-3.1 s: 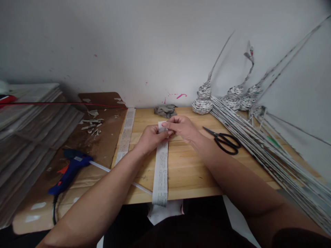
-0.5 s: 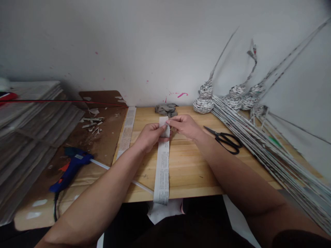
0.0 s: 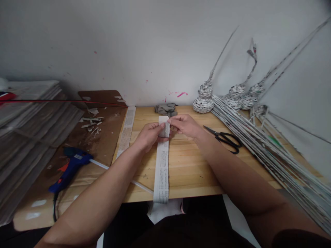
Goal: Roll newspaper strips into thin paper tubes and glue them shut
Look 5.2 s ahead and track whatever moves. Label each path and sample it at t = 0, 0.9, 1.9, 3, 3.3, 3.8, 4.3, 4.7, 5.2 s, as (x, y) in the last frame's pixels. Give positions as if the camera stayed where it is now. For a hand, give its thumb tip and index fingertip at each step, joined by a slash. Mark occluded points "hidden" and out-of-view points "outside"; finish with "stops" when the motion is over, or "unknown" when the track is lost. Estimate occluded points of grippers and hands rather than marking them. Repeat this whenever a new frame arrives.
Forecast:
left hand: (167, 123)/(170, 128) (169, 123)/(172, 128) (172, 127)/(170, 128) (175, 129)/(175, 132) (175, 130)/(175, 134) (177, 130)/(177, 135) (176, 130)/(177, 135) (178, 130)/(179, 137) (177, 132)/(180, 138)
right hand: (167, 121)/(167, 124) (165, 120)/(167, 123) (162, 122)/(171, 123) (162, 123)/(166, 125) (161, 124)/(169, 125) (162, 123)/(171, 125) stops

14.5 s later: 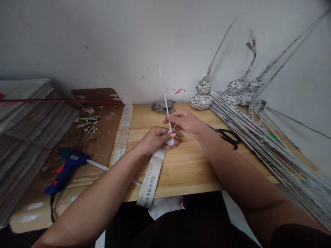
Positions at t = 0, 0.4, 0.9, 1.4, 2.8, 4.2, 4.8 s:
newspaper strip: (159, 153) (159, 153) (158, 152) (158, 151) (157, 148) (164, 143) (167, 141)
left hand: (179, 134)/(179, 139) (179, 134)/(178, 138) (177, 132)/(177, 138) (178, 133)/(176, 137) (174, 130)/(173, 134) (168, 120)/(169, 131) (165, 114)/(166, 111)
right hand: (165, 117)/(165, 123) (164, 117)/(167, 121) (165, 113)/(165, 121) (165, 118)/(163, 122) (163, 111)/(162, 115) (171, 121)/(171, 126) (168, 122)/(169, 127)

